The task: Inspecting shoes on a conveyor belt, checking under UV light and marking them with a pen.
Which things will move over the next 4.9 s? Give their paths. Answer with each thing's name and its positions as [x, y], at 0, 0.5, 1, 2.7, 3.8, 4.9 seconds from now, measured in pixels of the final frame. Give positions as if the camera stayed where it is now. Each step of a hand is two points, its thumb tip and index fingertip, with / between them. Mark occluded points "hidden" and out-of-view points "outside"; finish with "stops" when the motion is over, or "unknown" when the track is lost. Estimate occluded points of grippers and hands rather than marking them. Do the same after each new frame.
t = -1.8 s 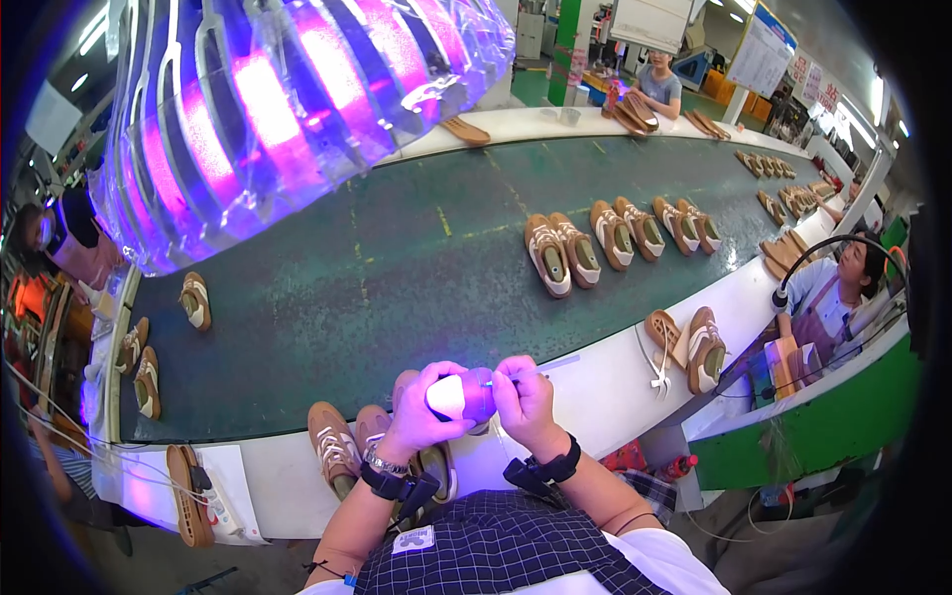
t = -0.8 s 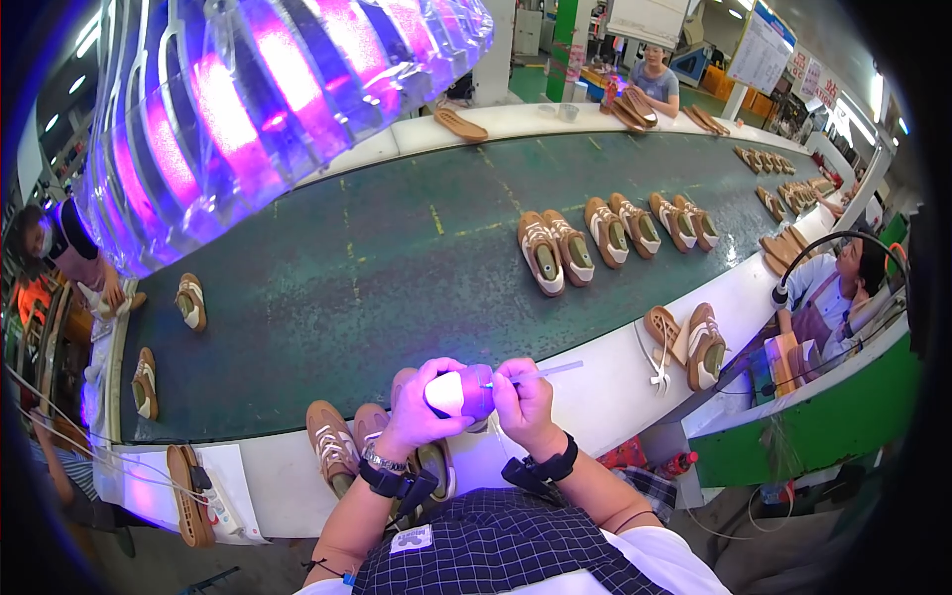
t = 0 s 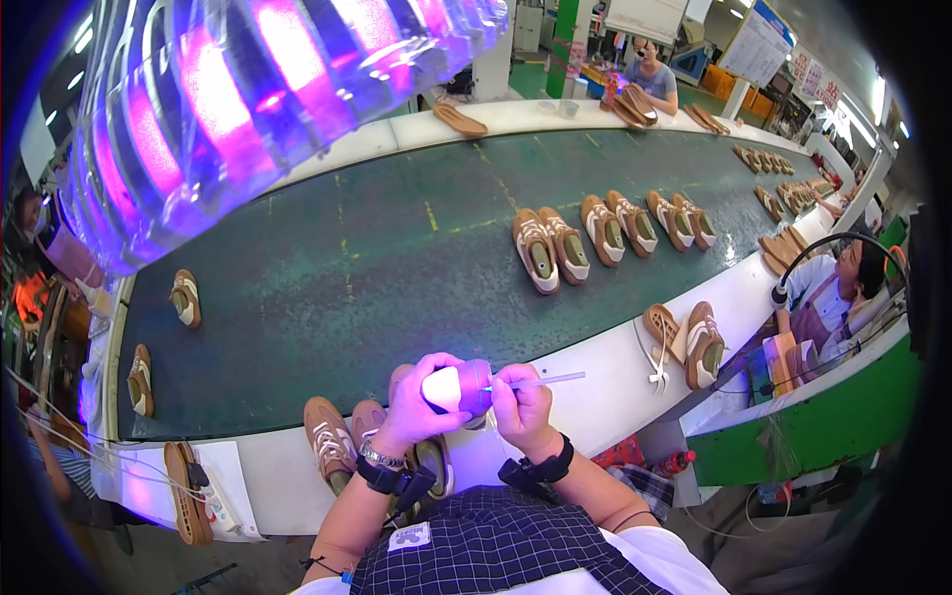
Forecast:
brown sneaker with white stripes: [457, 388] [456, 387] [466, 399] [467, 398] [509, 441] [533, 403]
brown sneaker with white stripes: [427, 448] [427, 448] [427, 448] [427, 448] [413, 434] [400, 415]
left hand: [468, 415]/[457, 363] [467, 411]/[458, 360] [459, 429]/[479, 379] [457, 423]/[483, 379] [411, 386]/[402, 383] [392, 418]/[393, 394]
right hand: [496, 383]/[497, 380] [502, 402]/[503, 401] [511, 390]/[510, 392] [508, 397]/[506, 396] [532, 441]/[504, 444] [552, 414]/[529, 391]

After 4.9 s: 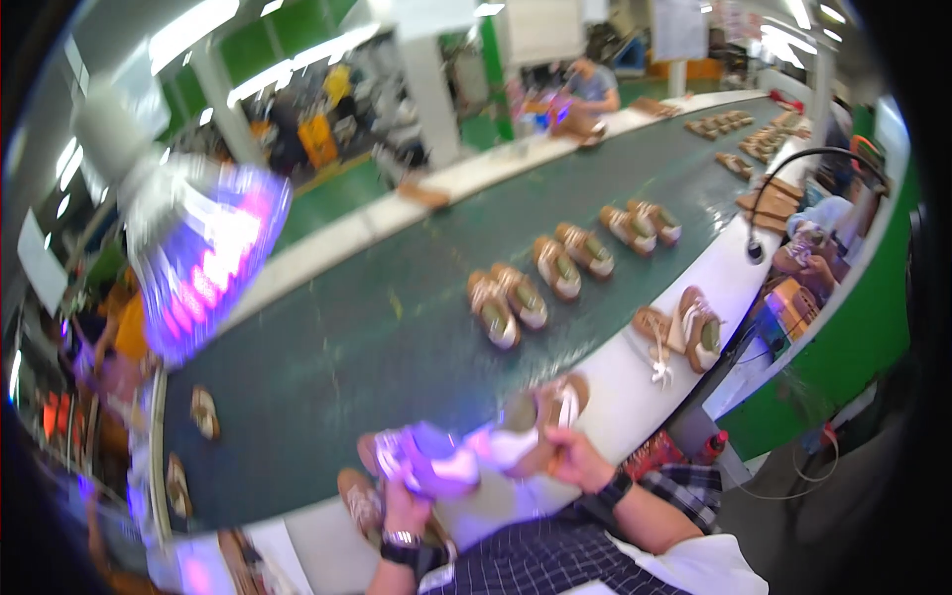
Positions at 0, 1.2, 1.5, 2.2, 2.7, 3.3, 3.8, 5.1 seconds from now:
brown sneaker with white stripes: [533, 427] [514, 425] [514, 425] [513, 424] [526, 456] [402, 401] [316, 349] [316, 349]
brown sneaker with white stripes: [419, 461] [387, 481] [386, 482] [381, 487] [280, 466] [262, 461] stops
brown sneaker with white stripes: [361, 504] [361, 504] [361, 504] [361, 504] [361, 504] [361, 504] [356, 525] hidden
left hand: [411, 463]/[410, 444] [371, 490]/[379, 475] [370, 491]/[376, 476] [374, 496]/[374, 476] [268, 484]/[276, 479] [352, 550]/[346, 542] [404, 560]/[370, 540] [376, 495]/[350, 469]
right hand: [547, 432]/[526, 417] [493, 437]/[480, 432] [493, 439]/[479, 435] [496, 445]/[487, 434] [543, 458]/[511, 475] [397, 396]/[374, 407] [433, 511]/[450, 497] [547, 182]/[533, 197]

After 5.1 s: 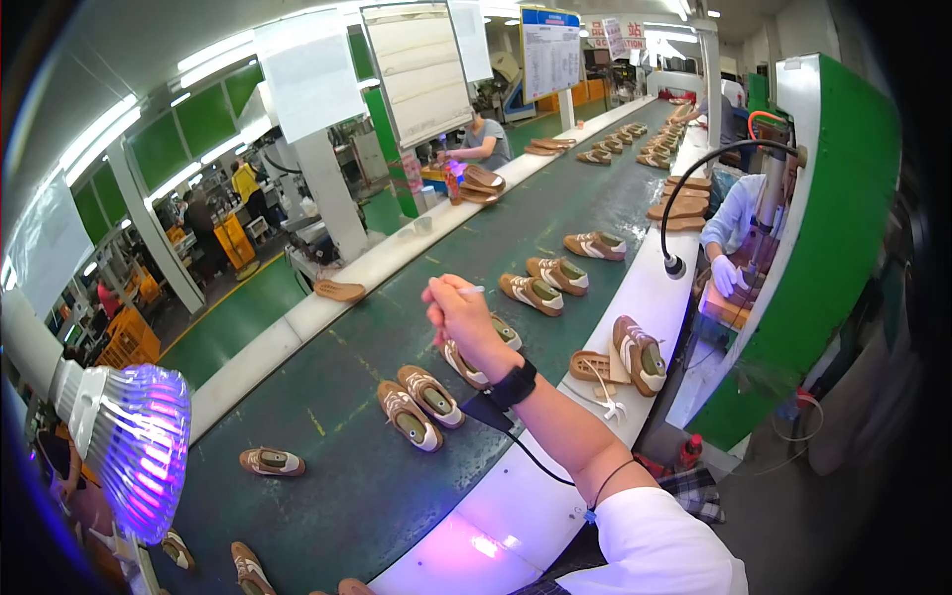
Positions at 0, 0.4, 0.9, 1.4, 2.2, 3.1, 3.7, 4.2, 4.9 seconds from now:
thin silver marking pen: [466, 289] [501, 242] [425, 433] [417, 441] hidden hidden hidden hidden hidden
brown sneaker with white stripes: [408, 415] [408, 415] [408, 415] [396, 416] [453, 535] [453, 537] [412, 561] outside [386, 590]
brown sneaker with white stripes: [431, 396] [431, 396] [431, 396] [431, 396] [431, 396] [443, 422] [438, 521] [423, 566] [442, 571]
left hand: [369, 592]/[336, 574] [391, 579]/[359, 563] outside outside [464, 549]/[445, 540] [478, 553]/[442, 552] outside/[420, 571] outside outside/[381, 577]
right hand: [434, 280]/[425, 298] [474, 232]/[471, 246] [417, 438]/[420, 424] [413, 449]/[418, 421] [469, 507]/[465, 488] [457, 430]/[448, 424] [494, 528]/[467, 507] [451, 544]/[438, 554] [476, 574]/[448, 574]

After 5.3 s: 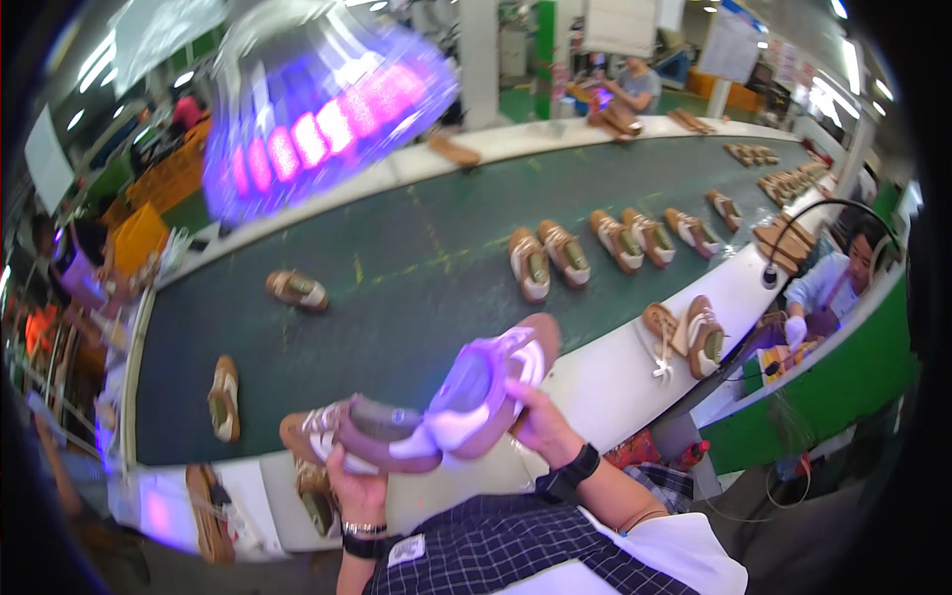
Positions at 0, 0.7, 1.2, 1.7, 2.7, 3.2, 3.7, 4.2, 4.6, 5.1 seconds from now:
brown sneaker with white stripes: [361, 434] [377, 434] [376, 435] [378, 437] [370, 442] [376, 438] [382, 437] [376, 439] [401, 445] [416, 449]
brown sneaker with white stripes: [491, 388] [503, 390] [505, 392] [504, 393] [507, 392] [505, 393] [506, 394] [508, 395] [493, 415] [482, 427]
left hand: [337, 449]/[346, 417] [347, 447]/[354, 427] [350, 448]/[357, 430] [351, 447]/[358, 428] [352, 447]/[354, 431] [356, 439]/[362, 425] [359, 440]/[369, 428] [359, 441]/[365, 427] [367, 442]/[382, 421] [380, 442]/[402, 423]
right hand: [508, 383]/[490, 368] [514, 386]/[504, 375] [515, 387]/[504, 380] [514, 388]/[504, 381] [509, 393]/[508, 378] [509, 390]/[503, 381] [512, 390]/[504, 385] [512, 394]/[508, 380] [511, 399]/[495, 390] [502, 409]/[478, 404]

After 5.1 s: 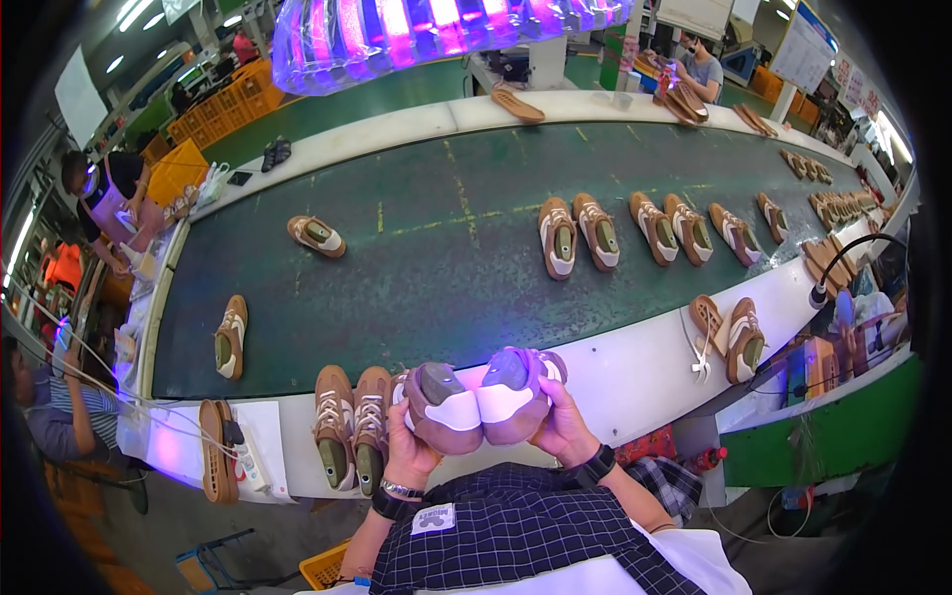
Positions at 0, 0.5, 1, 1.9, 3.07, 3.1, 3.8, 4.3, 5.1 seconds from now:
thin silver marking pen: hidden hidden hidden hidden hidden hidden [478, 310] [536, 253] [572, 247]
brown sneaker with white stripes: [437, 406] [442, 422] [277, 326] stops
brown sneaker with white stripes: [516, 394] [527, 395] [515, 402] [549, 419] [541, 416] [539, 415] [412, 216] stops
brown sneaker with white stripes: [556, 238] [556, 238] [556, 238] [556, 238] [556, 238] [556, 238] [556, 238] [644, 179] [554, 331]
left hand: [406, 397]/[431, 379] [420, 408]/[433, 397] [478, 450]/[436, 366] [436, 420]/[408, 404] [264, 376]/[270, 376] [271, 386]/[276, 384] [366, 430]/[369, 425] [450, 415]/[451, 412] [440, 400]/[456, 388]
right hand: [541, 378]/[515, 369] [552, 377]/[523, 366] [543, 380]/[509, 372] [562, 402]/[530, 405] [561, 425]/[536, 426] [558, 424]/[534, 425] [474, 310]/[478, 316] [522, 255]/[542, 249] [562, 247]/[580, 232]

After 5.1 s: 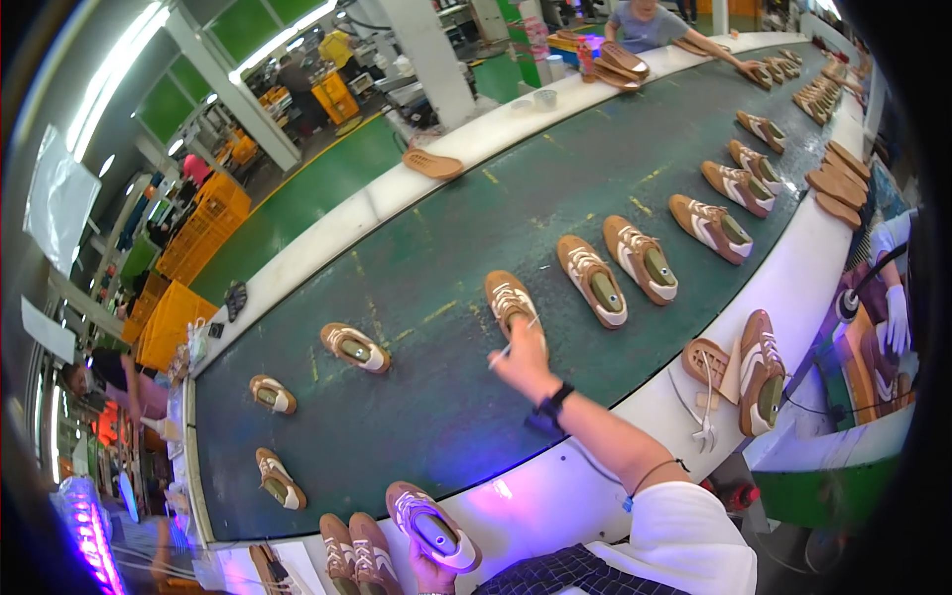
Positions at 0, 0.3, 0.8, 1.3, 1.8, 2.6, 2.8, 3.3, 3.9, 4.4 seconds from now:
brown sneaker with white stripes: [431, 527] [414, 541] [404, 543] [396, 543] [382, 576] [363, 545] [365, 542] [367, 539] [363, 539] [336, 513]
brown sneaker with white stripes: [515, 309] [517, 315] [495, 481] [406, 550] [448, 555] [483, 513] [483, 511] [485, 509] [490, 507] [497, 515]
left hand: [411, 533]/[427, 516] [392, 561]/[434, 537] [386, 546]/[434, 519] [393, 553]/[415, 532] [381, 571]/[406, 550] [358, 540]/[371, 520] [359, 537]/[372, 519] [363, 534]/[377, 516] [366, 535]/[375, 517] [322, 508]/[331, 486]
right hand: [496, 352]/[515, 324] [522, 338]/[536, 320] [529, 510]/[508, 473] outside/[448, 540] [466, 559]/[447, 543] [489, 516]/[481, 493] [489, 514]/[482, 492] [491, 509]/[483, 490] [494, 510]/[488, 491] [509, 511]/[496, 491]

